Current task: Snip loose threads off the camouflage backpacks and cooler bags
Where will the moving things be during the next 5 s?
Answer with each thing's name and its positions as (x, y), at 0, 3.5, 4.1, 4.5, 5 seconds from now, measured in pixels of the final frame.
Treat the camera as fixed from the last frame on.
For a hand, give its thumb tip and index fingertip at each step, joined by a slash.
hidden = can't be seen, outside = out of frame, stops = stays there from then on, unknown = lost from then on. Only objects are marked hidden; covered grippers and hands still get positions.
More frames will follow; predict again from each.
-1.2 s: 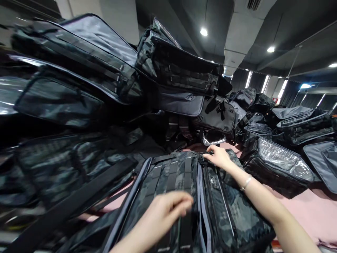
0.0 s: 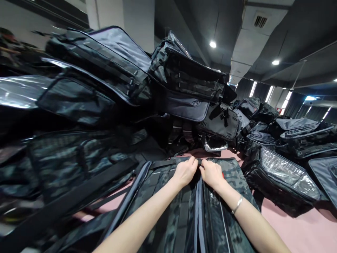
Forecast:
camouflage backpack: (192, 207) (167, 181) (172, 171) (206, 175) (192, 179)
red-handled thread snips: (222, 175) (242, 148) (245, 148) (269, 198) (222, 156)
right hand: (202, 168)/(202, 167) (237, 150)/(236, 143) (241, 147)/(242, 147) (265, 189)/(271, 199) (219, 157)/(222, 160)

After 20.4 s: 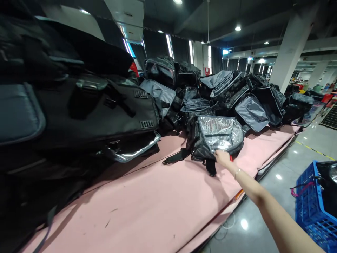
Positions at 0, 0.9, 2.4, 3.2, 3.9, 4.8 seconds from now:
foil-lined camouflage cooler bag: (217, 138) outside outside outside outside outside
right hand: (215, 153)/(217, 155) outside outside outside outside outside

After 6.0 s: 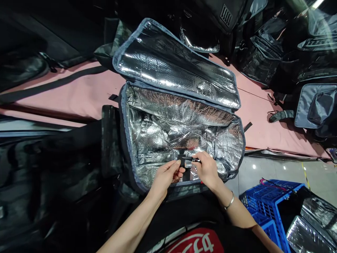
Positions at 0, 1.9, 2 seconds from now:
foil-lined camouflage cooler bag: (182, 132) (186, 138) (188, 138)
red-handled thread snips: (193, 160) (228, 185) (235, 180)
left hand: (182, 161)/(181, 166) (121, 188)/(111, 188) (121, 186)/(113, 187)
right hand: (195, 161)/(193, 158) (231, 184)/(225, 182) (235, 179)/(231, 176)

